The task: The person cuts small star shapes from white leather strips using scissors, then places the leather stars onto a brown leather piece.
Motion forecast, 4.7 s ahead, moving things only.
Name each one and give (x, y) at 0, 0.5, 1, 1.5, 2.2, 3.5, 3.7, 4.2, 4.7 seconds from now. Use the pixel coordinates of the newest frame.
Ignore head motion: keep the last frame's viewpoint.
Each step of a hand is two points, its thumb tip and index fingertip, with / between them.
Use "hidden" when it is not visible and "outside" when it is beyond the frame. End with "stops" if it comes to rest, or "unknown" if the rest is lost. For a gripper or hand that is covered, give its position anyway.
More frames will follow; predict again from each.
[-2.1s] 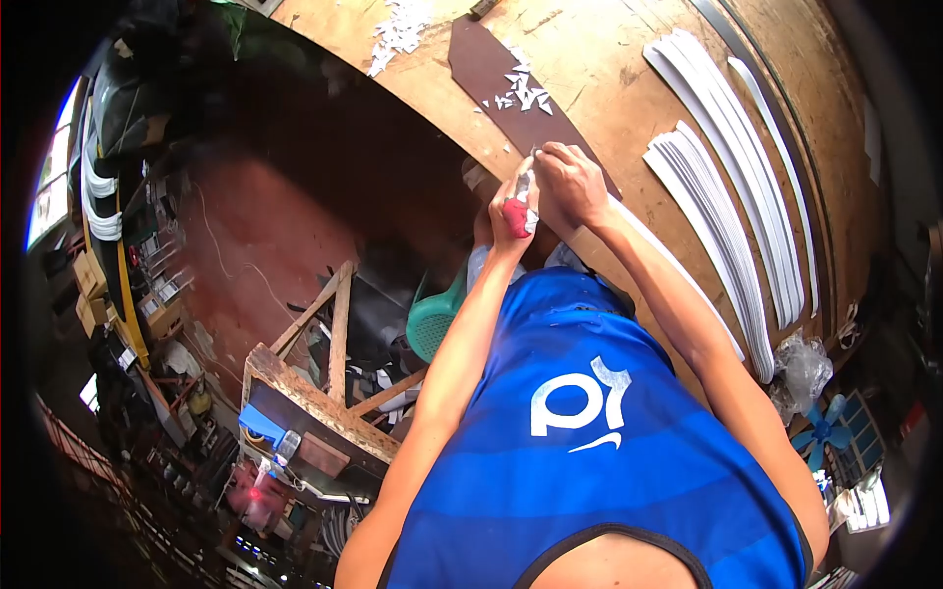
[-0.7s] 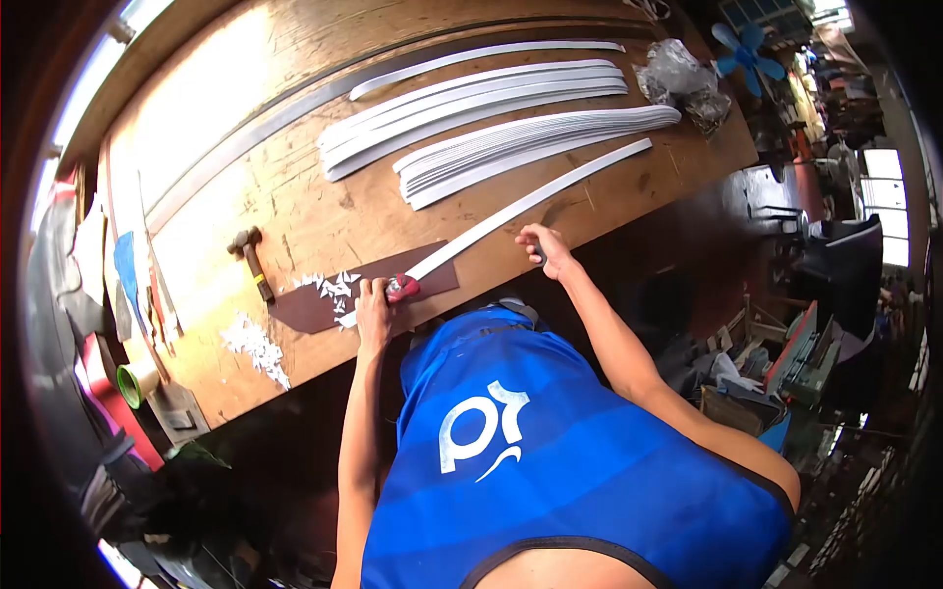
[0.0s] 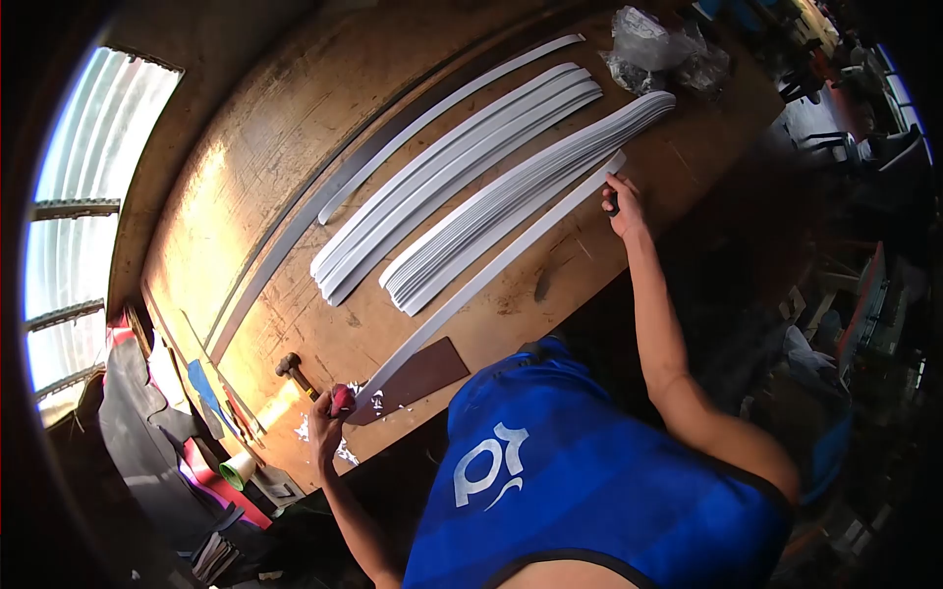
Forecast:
red-handled cutting knife: (340, 401) (296, 296) (305, 271) (308, 308) (363, 396) (392, 437) (410, 430) (391, 430) (411, 419)
long white leather strip: (494, 268) (441, 168) (433, 161) hidden hidden hidden hidden hidden hidden
long white leather strip: hidden hidden hidden hidden (490, 260) (488, 304) stops
small dark pointed template: (613, 205) (579, 213) (542, 223) (502, 234) (426, 324) (436, 366) stops
left hand: (352, 406)/(347, 398) (305, 296)/(303, 294) (309, 275)/(308, 276) (317, 308)/(312, 311) (372, 382)/(371, 388) (394, 422)/(391, 415) (417, 418)/(408, 410) (392, 413)/(382, 405) (417, 406)/(413, 398)
right hand: (607, 174)/(609, 176) (562, 74)/(571, 73) (575, 109)/(584, 108) (495, 232)/(492, 227) (427, 330)/(421, 322) (439, 372)/(432, 366) stops

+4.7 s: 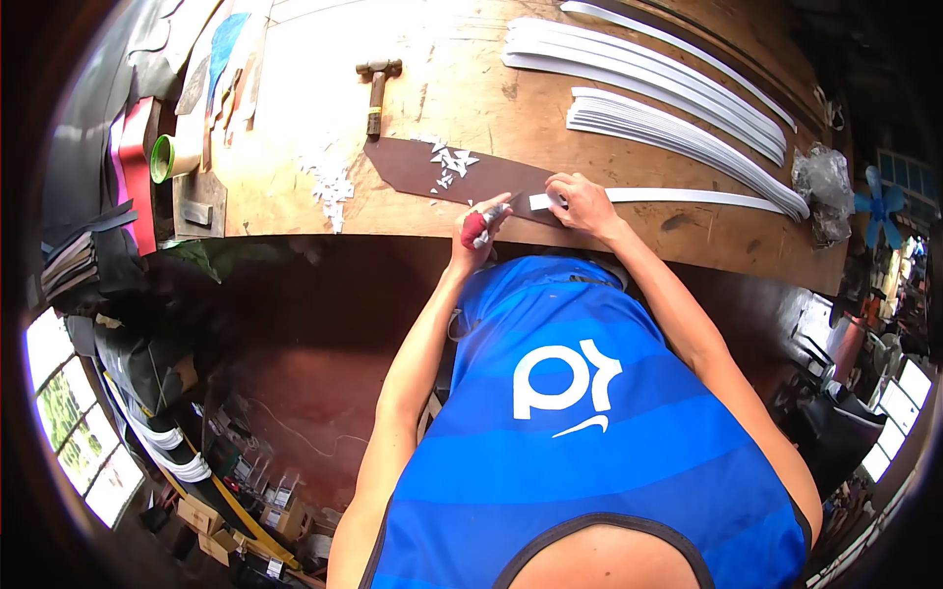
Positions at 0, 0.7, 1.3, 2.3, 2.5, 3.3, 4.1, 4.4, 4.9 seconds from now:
red-handled cutting knife: (483, 224) (494, 203) (478, 234) (449, 238) (462, 241) (487, 243) stops
long white leather strip: (670, 194) (672, 195) (667, 195) (633, 188) stops
small dark pointed template: (557, 199) (559, 199) (557, 198) (504, 192) (502, 193) (495, 195) stops
left hand: (506, 216)/(508, 205) (509, 193)/(512, 178) (473, 227)/(485, 200) (464, 214)/(459, 197) (475, 217)/(469, 201) (491, 221)/(483, 206) stops
right hand: (553, 206)/(553, 194) (556, 206)/(555, 196) (552, 206)/(554, 196) (517, 203)/(507, 184) (515, 201)/(508, 192) stops

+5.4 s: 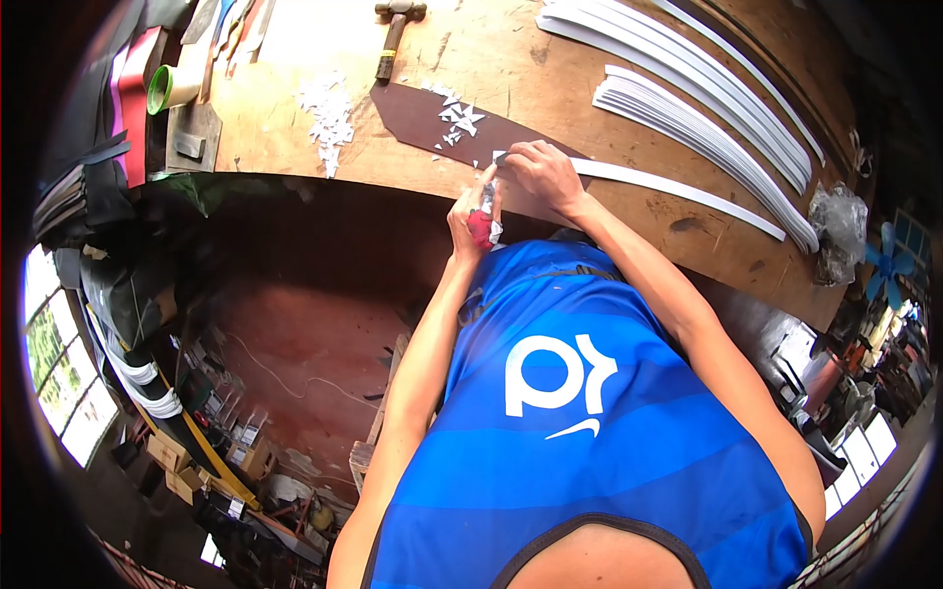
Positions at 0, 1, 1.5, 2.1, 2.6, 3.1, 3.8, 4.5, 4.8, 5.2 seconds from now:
red-handled cutting knife: (485, 212) (480, 213) (472, 210) (482, 210) (483, 211) (484, 210) (477, 207) (451, 187) stops
left hand: (497, 187)/(490, 164) (493, 192)/(490, 176) (483, 188)/(481, 170) (493, 188)/(488, 171) (496, 190)/(492, 166) (498, 192)/(493, 166) (490, 187)/(489, 168) (475, 181)/(488, 159) stops

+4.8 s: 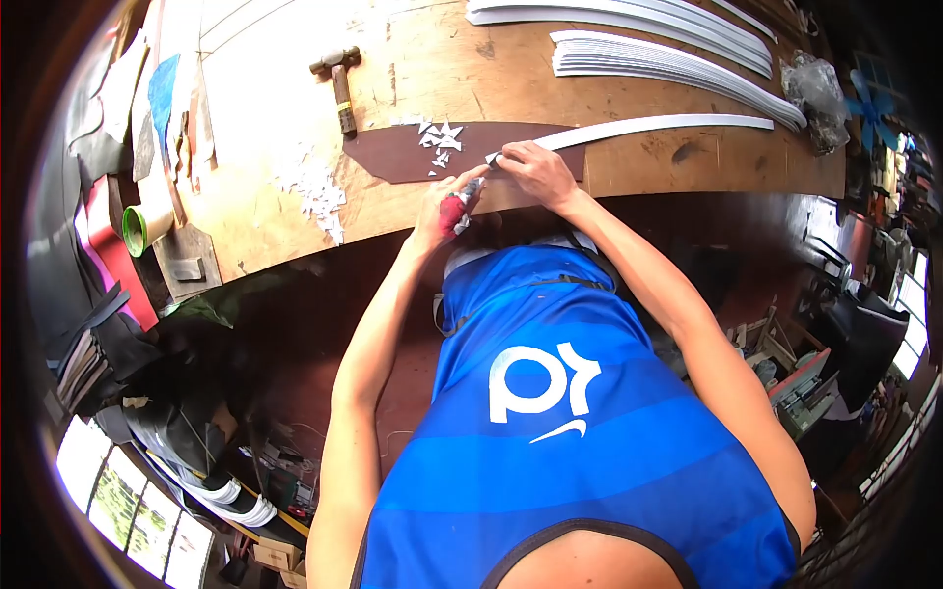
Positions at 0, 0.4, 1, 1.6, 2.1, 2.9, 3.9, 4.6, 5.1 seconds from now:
red-handled cutting knife: (460, 203) (457, 201) (465, 197) (467, 194) (465, 199) (466, 225) (521, 214) (511, 221) (494, 184)
small dark pointed template: (498, 159) (498, 159) (500, 155) (499, 157) (498, 157) (494, 164) hidden hidden (547, 119)
left hand: (478, 194)/(485, 166) (477, 191)/(486, 165) (483, 183)/(491, 160) (480, 185)/(486, 163) (477, 193)/(484, 169) (474, 198)/(467, 184) (514, 190)/(499, 180) (508, 198)/(494, 186) (476, 182)/(475, 158)
right hand: (512, 170)/(503, 161) (512, 170)/(503, 161) (512, 170)/(504, 162) (510, 169)/(502, 161) (509, 168)/(502, 163) (508, 166)/(501, 164) (504, 169)/(502, 166) (505, 166)/(498, 167) (546, 127)/(538, 106)

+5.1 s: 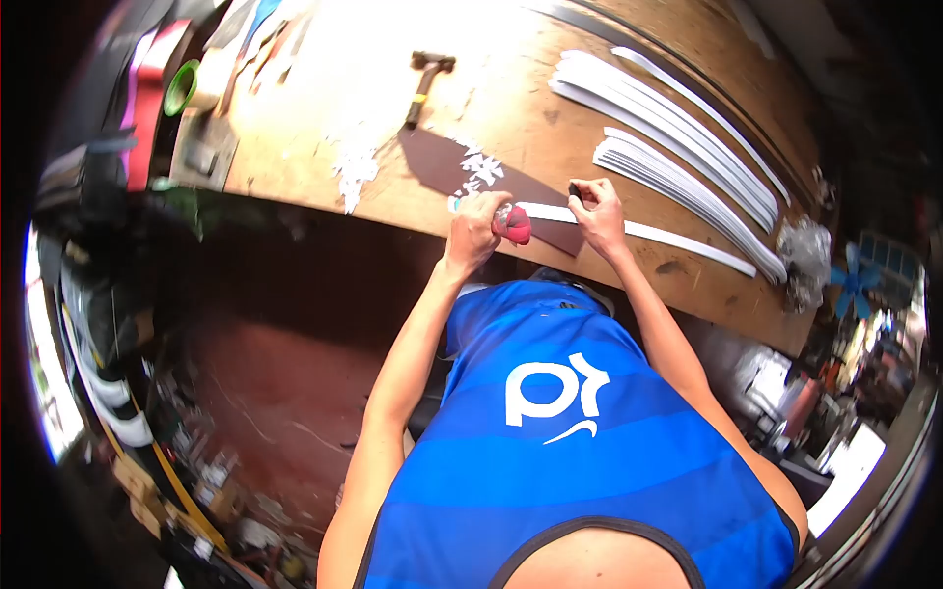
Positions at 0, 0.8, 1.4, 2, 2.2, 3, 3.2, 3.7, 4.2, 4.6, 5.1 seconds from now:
red-handled cutting knife: (511, 224) (541, 184) (570, 60) (569, 62) (572, 59) (469, 211) (471, 240) (459, 227) (458, 222) (489, 251) (488, 260)
long white leather strip: (635, 228) (654, 233) (699, 157) (684, 128) hidden hidden hidden hidden hidden hidden hidden
long white leather strip: hidden hidden hidden hidden hidden (707, 207) (672, 234) (667, 232) (661, 231) (652, 216) (646, 214)
small dark pointed template: (575, 193) (664, 262) (783, 234) (747, 249) (726, 224) (623, 176) (573, 231) (566, 234) (559, 227) (538, 207) (527, 211)
left hand: (497, 215)/(507, 195) (544, 199)/(542, 192) (578, 72)/(570, 66) (569, 71)/(562, 65) (573, 67)/(564, 60) (492, 207)/(492, 197) (492, 234)/(494, 223) (481, 215)/(481, 206) (476, 212)/(474, 199) (497, 234)/(499, 215) (497, 237)/(494, 220)
right hand: (571, 199)/(572, 179) (677, 239)/(675, 246) (780, 216)/(775, 227) (744, 235)/(741, 237) (722, 212)/(721, 212) (611, 189)/(617, 173) (566, 244)/(569, 226) (561, 247)/(564, 228) (552, 239)/(555, 221) (532, 218)/(535, 201) (537, 222)/(532, 208)

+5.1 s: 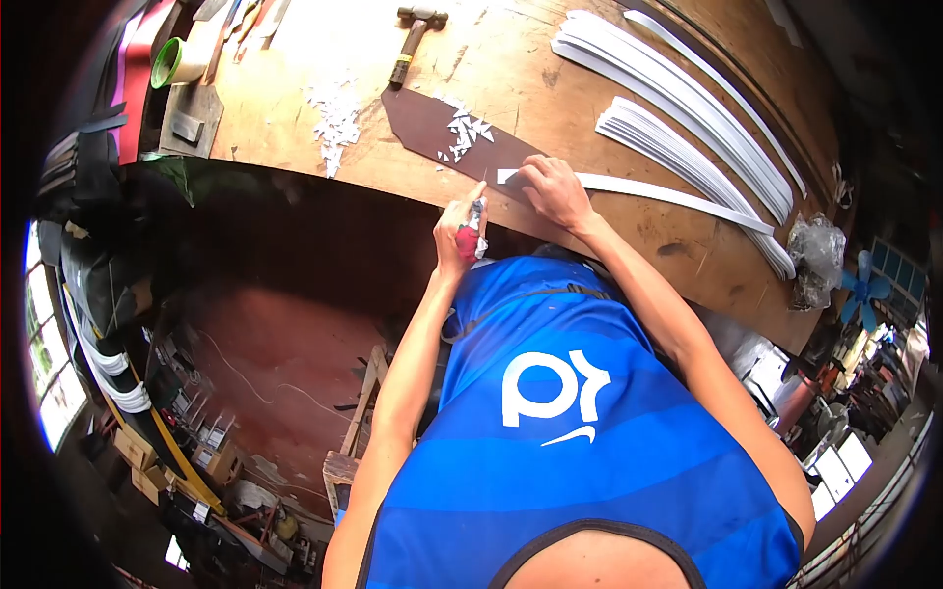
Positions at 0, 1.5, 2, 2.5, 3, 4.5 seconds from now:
red-handled cutting knife: (471, 230) (492, 231) (488, 231) (493, 232) (491, 235) (459, 208)
left hand: (482, 205)/(479, 186) (502, 206)/(497, 185) (501, 204)/(495, 184) (503, 205)/(496, 183) (503, 211)/(499, 189) (481, 201)/(489, 178)

